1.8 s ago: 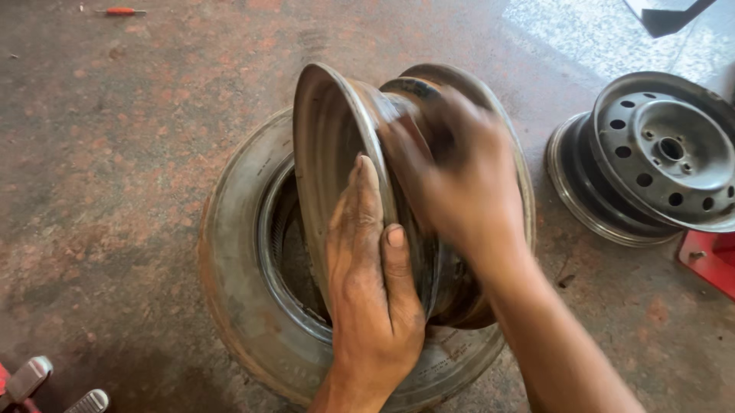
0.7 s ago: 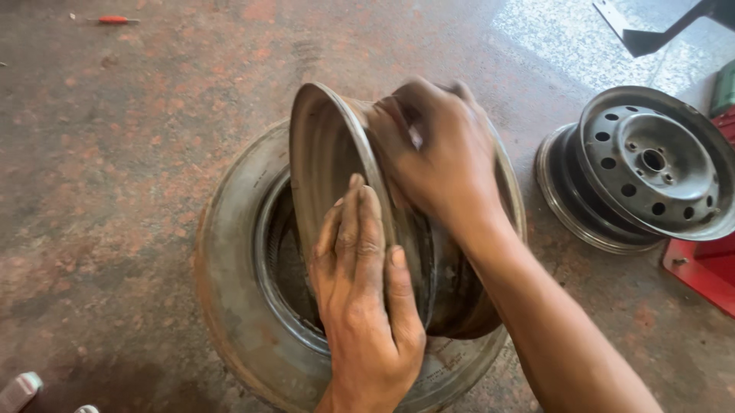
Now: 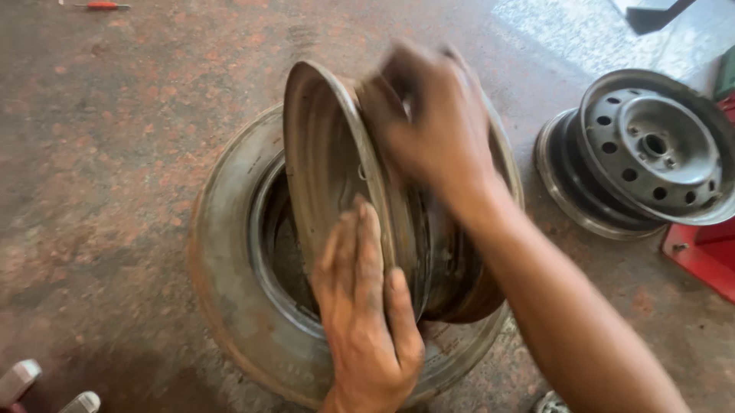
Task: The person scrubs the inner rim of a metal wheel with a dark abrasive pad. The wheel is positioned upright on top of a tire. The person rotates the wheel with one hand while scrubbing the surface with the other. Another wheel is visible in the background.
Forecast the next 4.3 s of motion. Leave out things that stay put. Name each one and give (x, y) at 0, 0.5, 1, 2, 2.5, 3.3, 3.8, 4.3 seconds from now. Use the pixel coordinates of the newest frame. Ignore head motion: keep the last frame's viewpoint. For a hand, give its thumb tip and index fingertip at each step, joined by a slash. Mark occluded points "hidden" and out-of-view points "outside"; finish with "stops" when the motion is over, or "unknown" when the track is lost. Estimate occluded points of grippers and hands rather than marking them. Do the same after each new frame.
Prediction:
rusty steel wheel rim: (393, 193) (402, 191) (404, 209) (412, 207) (403, 197) (397, 184) (396, 180) (412, 187)
reddish-brown abrasive pad: (373, 94) (369, 77) hidden hidden (449, 168) (464, 194) (473, 211) (500, 184)
left hand: (393, 283)/(364, 229) (387, 234)/(384, 271) (389, 262)/(351, 216) (405, 180)/(389, 125) (408, 177)/(382, 106) (421, 179)/(394, 109) (418, 176)/(392, 107) (412, 185)/(390, 115)
right hand: (371, 90)/(383, 90) (378, 77)/(389, 70) (388, 144)/(401, 153) (437, 233)/(446, 183) (460, 183)/(460, 157) (460, 157)/(485, 144) (468, 216)/(484, 201) (512, 193)/(512, 175)

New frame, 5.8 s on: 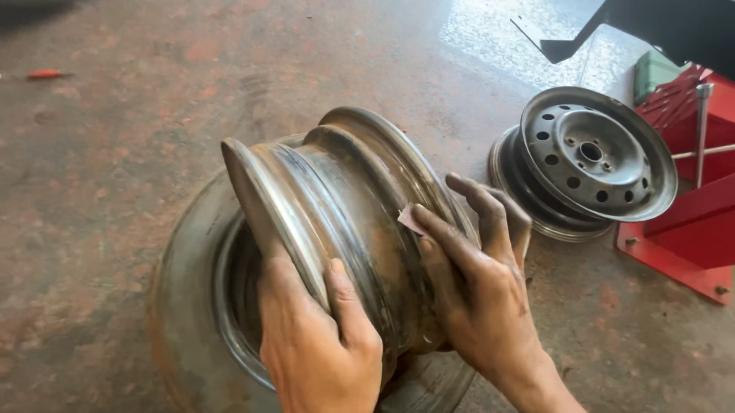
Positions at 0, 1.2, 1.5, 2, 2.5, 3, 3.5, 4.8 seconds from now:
rusty steel wheel rim: (354, 239) (357, 241) (360, 243) (356, 229) (361, 257) (357, 249) (353, 244) (367, 244)
reddish-brown abrasive pad: (411, 219) (440, 250) (405, 178) (378, 178) (351, 177) (367, 197) (388, 222) hidden
left hand: (336, 265)/(275, 231) (360, 282)/(290, 227) (363, 298)/(292, 245) (381, 326)/(378, 345) (384, 301)/(315, 248) (362, 270)/(305, 207) (364, 272)/(304, 211) (369, 279)/(316, 216)
right hand: (425, 240)/(416, 209) (457, 266)/(446, 245) (427, 198)/(415, 185) (456, 219)/(450, 197) (376, 200)/(376, 199) (383, 233)/(375, 206) (402, 266)/(393, 221) (369, 197)/(361, 164)

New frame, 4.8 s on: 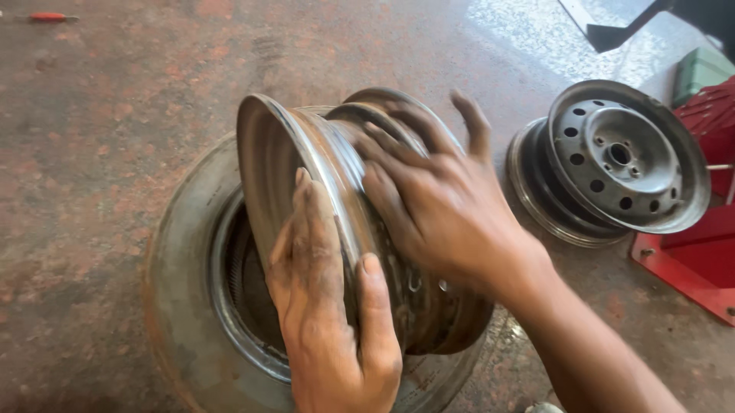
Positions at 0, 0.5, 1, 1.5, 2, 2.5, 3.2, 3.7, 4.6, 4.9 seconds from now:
rusty steel wheel rim: (365, 227) (363, 231) (384, 240) (355, 218) (377, 232) (389, 236) (384, 244) (377, 248) (365, 238) (371, 245)
reddish-brown abrasive pad: hidden hidden hidden hidden (403, 312) (461, 263) (428, 146) (452, 195) (422, 219) (422, 224)
left hand: (365, 267)/(308, 190) (362, 265)/(302, 188) (369, 258)/(308, 180) (382, 342)/(363, 346) (381, 268)/(341, 251) (380, 249)/(328, 169) (379, 259)/(334, 179) (382, 263)/(332, 180) (388, 265)/(338, 180) (390, 268)/(342, 180)
right hand: (371, 172)/(364, 132) (391, 276)/(389, 204) (408, 351)/(425, 278) (415, 291)/(415, 226) (384, 376)/(416, 306) (485, 302)/(496, 254) (443, 167)/(440, 159) (467, 228)/(461, 214) (425, 220)/(426, 202) (428, 239)/(434, 233)

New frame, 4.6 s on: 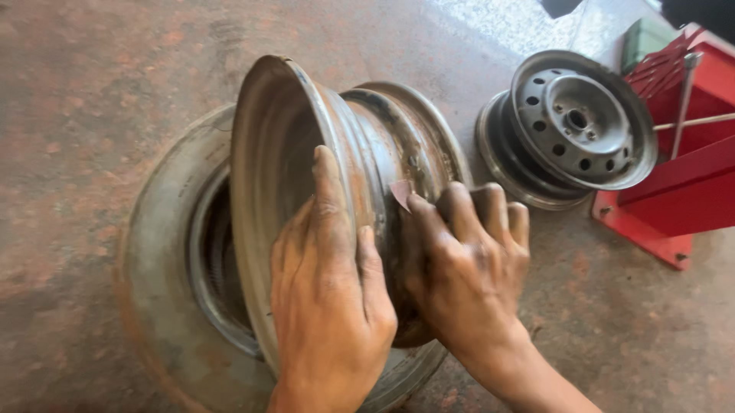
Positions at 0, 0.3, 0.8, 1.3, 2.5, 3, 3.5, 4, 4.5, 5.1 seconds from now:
rusty steel wheel rim: (347, 212) (353, 218) (351, 220) (354, 206) (361, 221) (359, 216) (347, 207) (350, 213) (356, 218) (366, 222)
reddish-brown abrasive pad: (401, 194) (400, 200) (439, 234) (437, 243) (431, 230) (437, 250) (425, 151) (439, 211) (422, 261) (394, 188)
left hand: (371, 237)/(317, 156) (373, 240)/(321, 155) (340, 343)/(320, 352) (362, 258)/(353, 267) (365, 280)/(333, 252) (363, 288)/(340, 262) (357, 316)/(337, 333) (369, 301)/(354, 308) (369, 294)/(328, 283) (377, 278)/(325, 235)
right hand: (403, 194)/(403, 178) (407, 214)/(413, 209) (443, 241)/(437, 206) (421, 257)/(454, 224) (434, 268)/(441, 226) (434, 260)/(444, 226) (422, 192)/(430, 149) (436, 247)/(440, 206) (437, 295)/(433, 252) (408, 242)/(401, 202)

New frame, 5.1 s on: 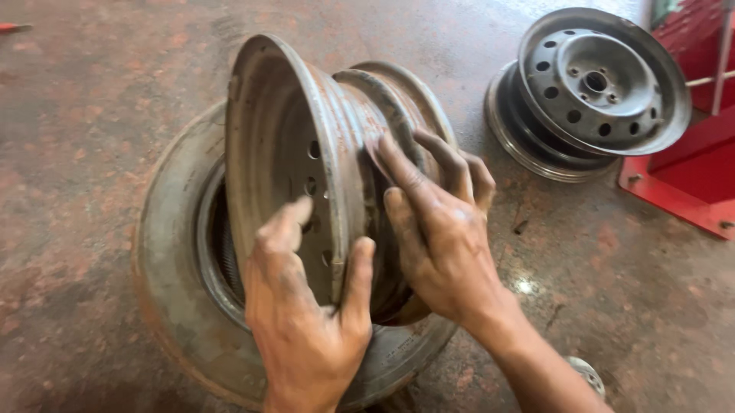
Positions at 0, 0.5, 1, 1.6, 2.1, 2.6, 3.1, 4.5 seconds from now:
rusty steel wheel rim: (340, 189) (363, 188) (364, 189) (362, 178) (365, 182) (357, 177) (335, 176) (357, 178)
reddish-brown abrasive pad: (377, 156) hidden hidden hidden hidden (383, 161) (347, 85) (390, 46)
left hand: (355, 243)/(301, 204) (341, 246)/(327, 205) (340, 256)/(318, 220) (350, 246)/(342, 224) (356, 255)/(347, 236) (356, 258)/(340, 238) (348, 266)/(337, 247) (311, 213)/(333, 234)
right hand: (394, 209)/(386, 169) (376, 276)/(370, 232) (374, 254)/(368, 198) (386, 178)/(361, 122) (342, 69)/(323, 56) (392, 179)/(387, 175) (346, 102)/(356, 109) (383, 56)/(397, 67)

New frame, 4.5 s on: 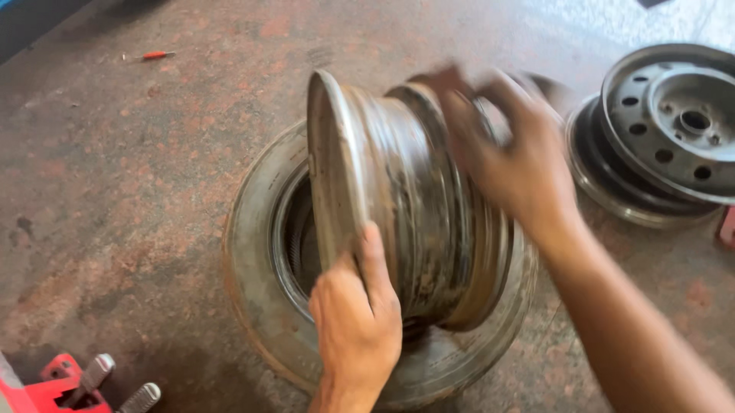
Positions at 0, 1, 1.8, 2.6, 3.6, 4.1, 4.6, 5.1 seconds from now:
rusty steel wheel rim: (408, 201) (388, 200) (389, 206) (400, 195) (402, 204) (406, 193) (403, 197) (398, 190)
reddish-brown abrasive pad: (450, 92) (376, 172) (386, 140) (414, 222) (363, 106) (379, 88) (380, 222) (448, 235)
left hand: (364, 226)/(381, 248) (357, 244)/(372, 270) (358, 248)/(371, 266) (367, 287)/(366, 288) (362, 243)/(376, 268) (374, 318)/(361, 302) (369, 264)/(367, 259) (370, 247)/(341, 191)
right hand: (442, 100)/(455, 109) (372, 161)/(384, 172) (378, 148)/(397, 128) (396, 214)/(413, 212) (367, 128)/(373, 111) (379, 115)/(388, 102) (379, 224)/(381, 204) (443, 222)/(434, 199)

